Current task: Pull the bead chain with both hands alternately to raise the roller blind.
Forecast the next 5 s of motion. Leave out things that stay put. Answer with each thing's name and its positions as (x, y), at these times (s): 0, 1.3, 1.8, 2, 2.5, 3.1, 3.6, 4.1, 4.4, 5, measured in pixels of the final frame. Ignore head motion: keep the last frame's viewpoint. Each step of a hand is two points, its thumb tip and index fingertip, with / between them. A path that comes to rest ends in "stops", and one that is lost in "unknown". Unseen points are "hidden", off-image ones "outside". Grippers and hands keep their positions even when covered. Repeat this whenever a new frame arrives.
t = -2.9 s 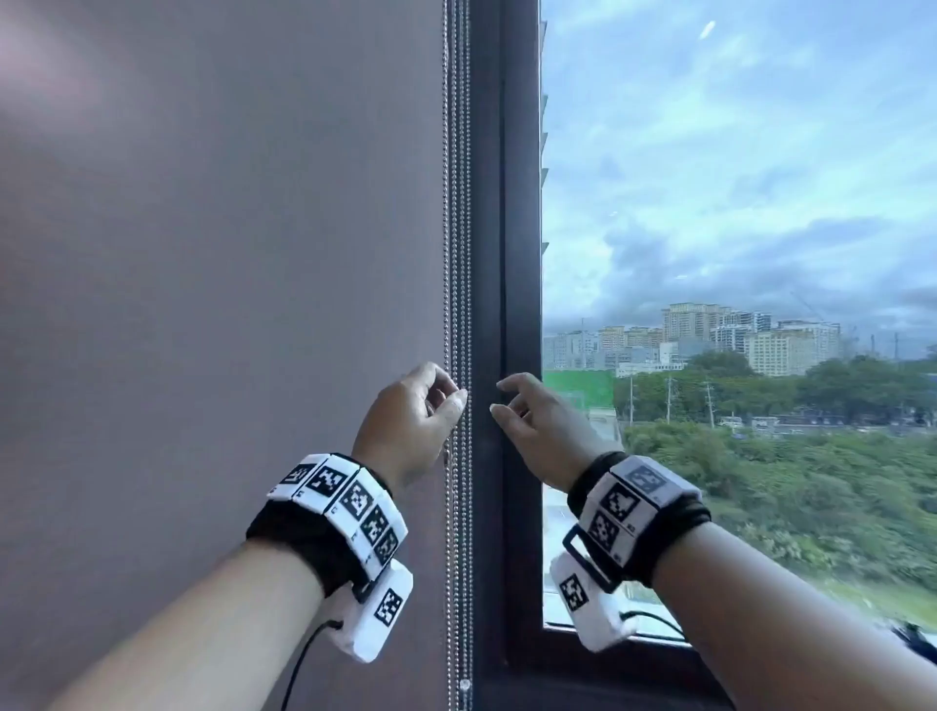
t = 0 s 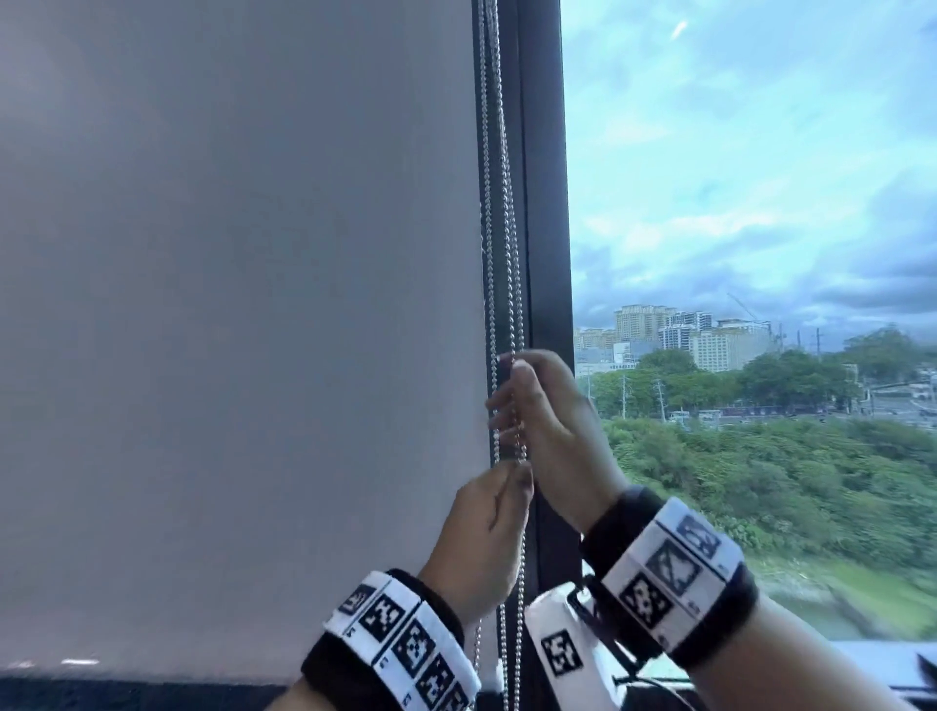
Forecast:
silver bead chain: (517, 388) (496, 381) (497, 371) (495, 382) (509, 370) (503, 377) (511, 399) (491, 404) (496, 401) (499, 396)
gray roller blind: (239, 337) (265, 261) (250, 223) (231, 185) (228, 149) (247, 76) (211, 60) hidden hidden hidden
left hand: (534, 467)/(541, 521) (482, 236)/(498, 282) (491, 329)/(502, 380) (508, 407)/(517, 463) (498, 480)/(538, 536) (496, 211)/(519, 242) (510, 343)/(514, 393) (505, 396)/(503, 454) (530, 517)/(525, 564) (510, 228)/(525, 249)
right hand: (511, 358)/(498, 370) (488, 525)/(474, 543) (518, 398)/(507, 374) (493, 314)/(501, 287) (496, 265)/(498, 315) (488, 488)/(482, 518) (532, 423)/(500, 455) (479, 285)/(471, 294) (480, 309)/(485, 364) (481, 459)/(494, 510)

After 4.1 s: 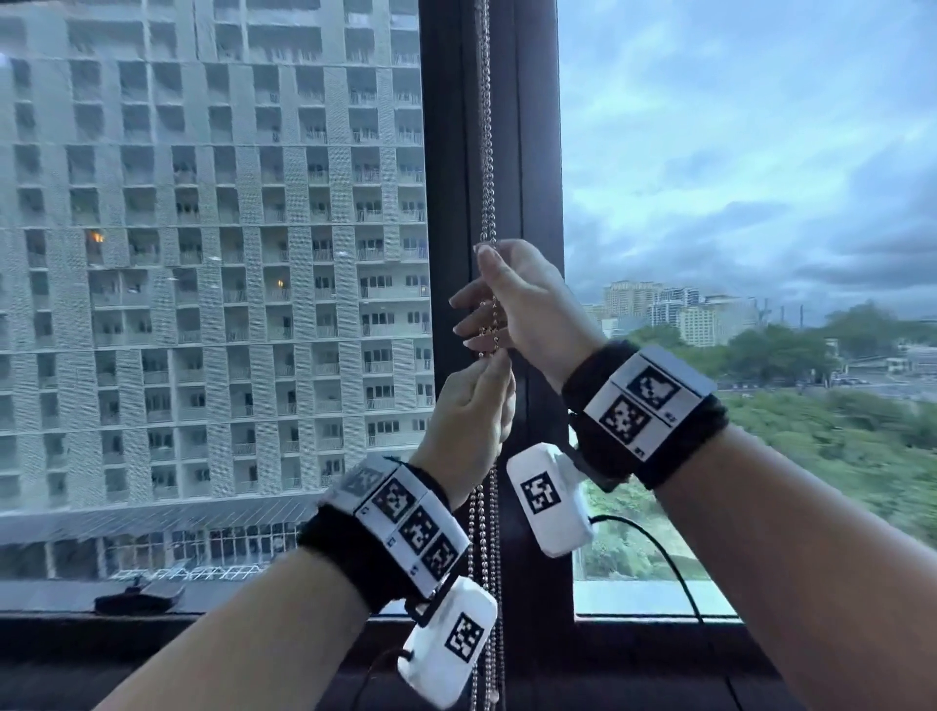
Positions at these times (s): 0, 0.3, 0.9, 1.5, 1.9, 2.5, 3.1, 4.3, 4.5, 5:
silver bead chain: (492, 359) (496, 358) (498, 353) (499, 344) (495, 356) (503, 338) (509, 346) (496, 366) (494, 374) (517, 366)
left hand: (504, 353)/(503, 405) (527, 464)/(522, 507) (510, 192)/(523, 213) (499, 290)/(498, 344) (511, 360)/(499, 419) (453, 278)/(510, 313) (504, 190)/(514, 246) (529, 434)/(514, 490) (536, 521)/(522, 574) (506, 245)/(541, 278)
right hand: (480, 247)/(472, 257) (481, 271)/(486, 323) (482, 411)/(494, 457) (519, 397)/(491, 419) (485, 241)/(477, 248) (484, 280)/(470, 323) (489, 370)/(510, 416) (477, 326)/(471, 355) (477, 413)/(468, 437) (499, 413)/(489, 438)

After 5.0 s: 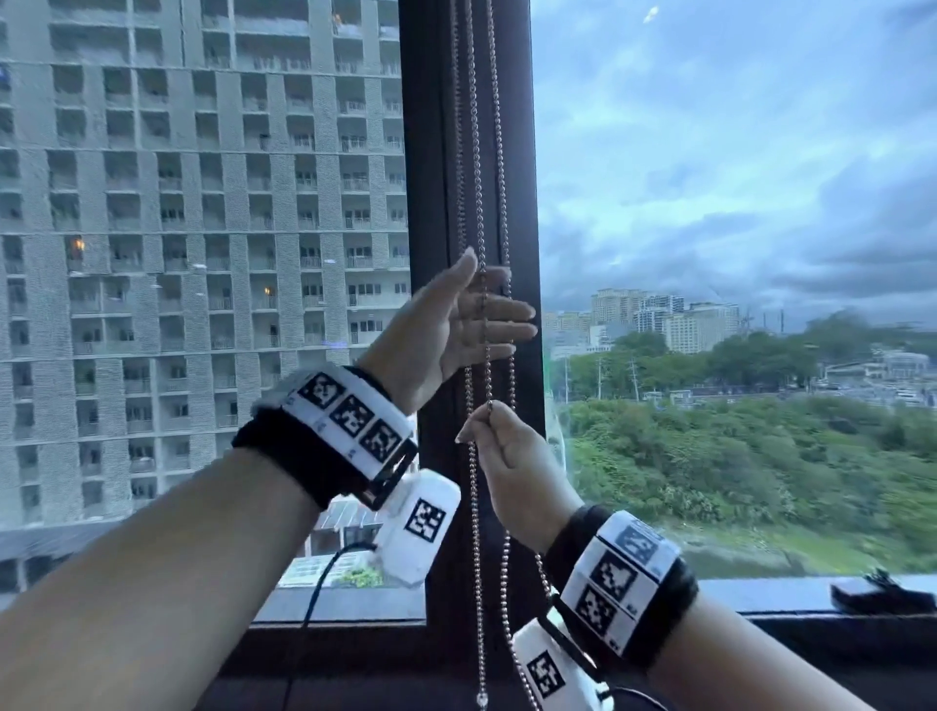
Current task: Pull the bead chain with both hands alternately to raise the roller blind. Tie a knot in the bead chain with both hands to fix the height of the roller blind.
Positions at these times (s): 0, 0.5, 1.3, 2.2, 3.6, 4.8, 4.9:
silver bead chain: (489, 374) (474, 377) (415, 345) (441, 350) (474, 331) (489, 283) (493, 282)
left hand: (476, 261)/(511, 291) (479, 273)/(475, 322) (421, 317)/(430, 369) (443, 373)/(467, 389) (441, 348)/(472, 365) (492, 258)/(508, 280) (495, 265)/(507, 288)
right hand: (473, 419)/(462, 443) (463, 465)/(457, 493) (480, 340)/(464, 341) (425, 315)/(409, 339) (480, 334)/(521, 342) (524, 268)/(496, 269) (511, 269)/(489, 278)

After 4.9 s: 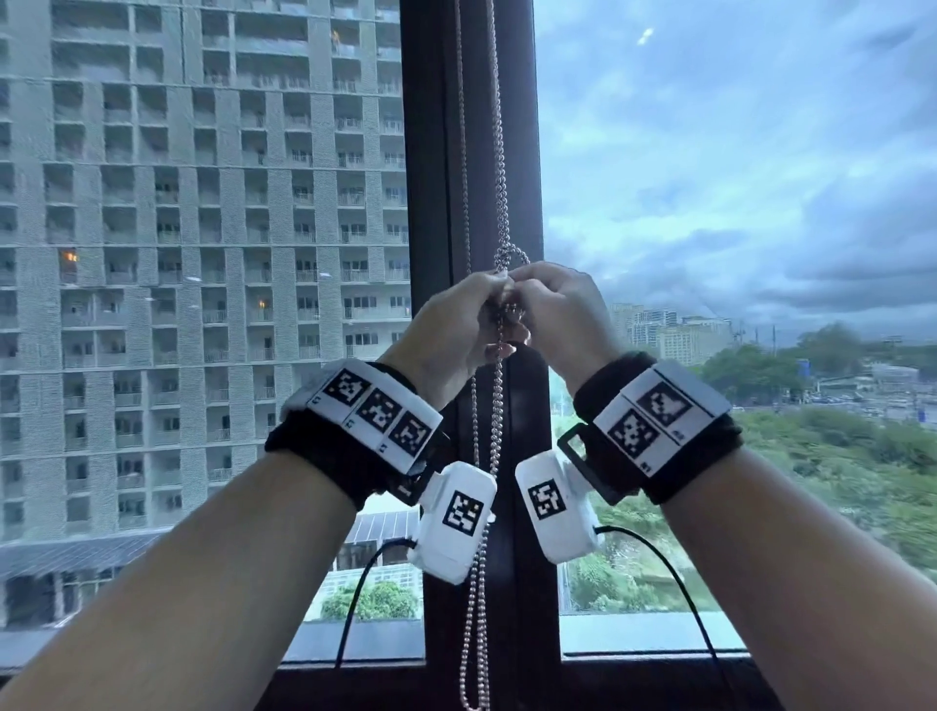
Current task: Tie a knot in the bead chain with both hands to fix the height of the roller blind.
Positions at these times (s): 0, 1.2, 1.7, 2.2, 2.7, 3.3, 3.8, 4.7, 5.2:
silver bead chain: (502, 301) (494, 313) (490, 329) (488, 320) (501, 336) (507, 333) (491, 355) (506, 285) (493, 291)
left hand: (504, 283)/(519, 307) (463, 304)/(471, 323) (472, 317)/(486, 334) (471, 310)/(477, 315) (493, 333)/(490, 326) (511, 333)/(517, 378) (460, 385)/(473, 379) (506, 266)/(509, 287) (494, 270)/(488, 296)
right hand: (520, 286)/(497, 296) (560, 390)/(549, 412) (576, 387)/(559, 425) (555, 420)/(566, 461) (502, 476)/(513, 513) (529, 374)/(499, 292) (509, 355)/(536, 371) (556, 268)/(566, 245) (495, 285)/(480, 287)

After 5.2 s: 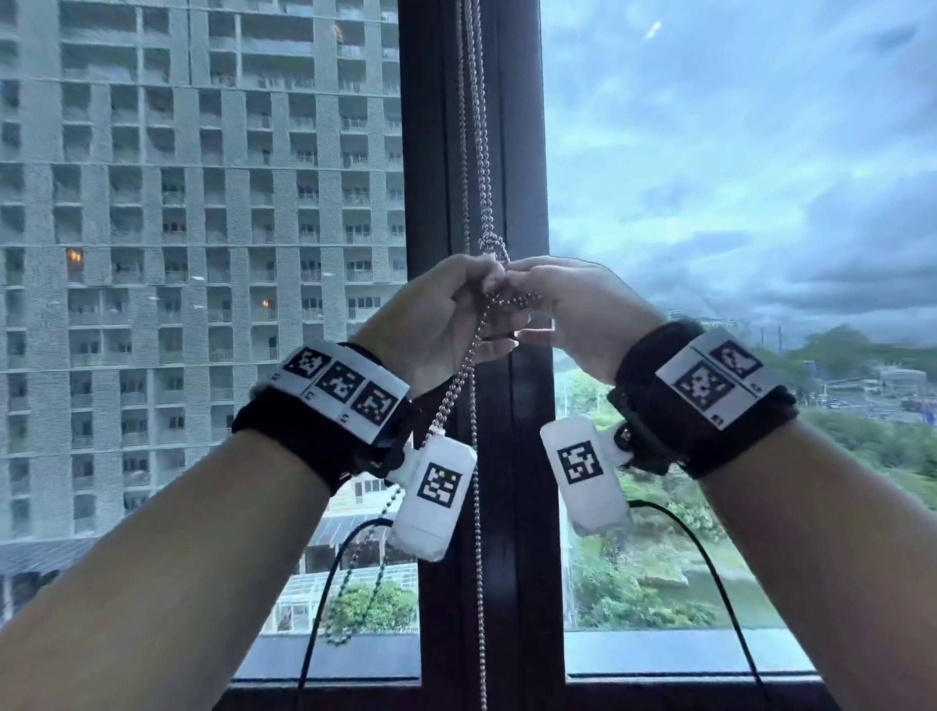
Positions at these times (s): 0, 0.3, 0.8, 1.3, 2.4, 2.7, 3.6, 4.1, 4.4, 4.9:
silver bead chain: (493, 286) (499, 283) (494, 268) (475, 304) (478, 326) (489, 246) (487, 262) (511, 261) (515, 238) (536, 227)
left hand: (495, 264)/(488, 291) (501, 260)/(509, 287) (457, 261)/(467, 292) (469, 289)/(473, 297) (445, 345)/(450, 347) (450, 272)/(480, 288) (490, 233)/(503, 261) (512, 237)/(519, 271) (494, 254)/(503, 275) (503, 240)/(525, 257)
right hand: (497, 280)/(480, 283) (498, 266)/(484, 282) (583, 223)/(566, 261) (473, 479)/(476, 513) (495, 322)/(515, 328) (497, 233)/(516, 250) (503, 250)/(475, 256) (497, 232)/(495, 249) (536, 194)/(549, 225) (578, 172)/(576, 206)

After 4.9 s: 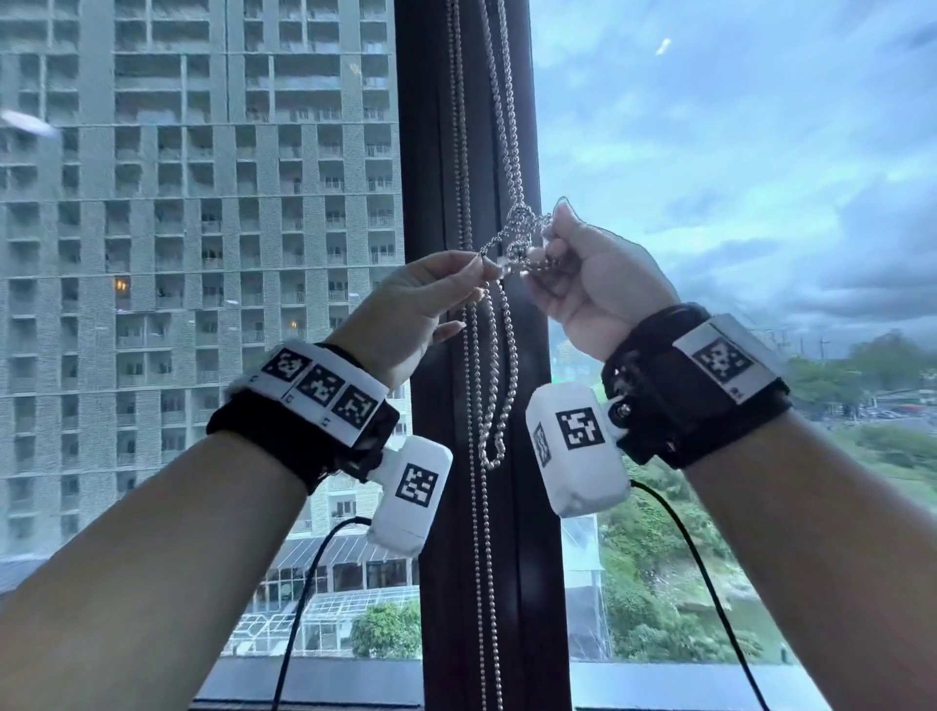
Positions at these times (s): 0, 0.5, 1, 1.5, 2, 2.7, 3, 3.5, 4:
silver bead chain: (512, 257) (473, 283) (462, 295) (481, 295) (468, 324) (459, 325) (470, 287) (479, 227) (483, 234)
left hand: (482, 269)/(501, 286) (440, 269)/(455, 287) (478, 305)/(476, 310) (454, 265)/(465, 281) (464, 292)/(502, 307) (429, 342)/(439, 328) (423, 308)/(448, 332) (461, 239)/(489, 263) (473, 211)/(488, 238)
right hand: (554, 202)/(551, 235) (490, 340)/(493, 379) (470, 416)/(482, 457) (484, 411)/(498, 469) (479, 395)/(483, 391) (436, 342)/(470, 326) (461, 287)/(480, 298) (488, 187)/(487, 203) (526, 222)/(489, 221)

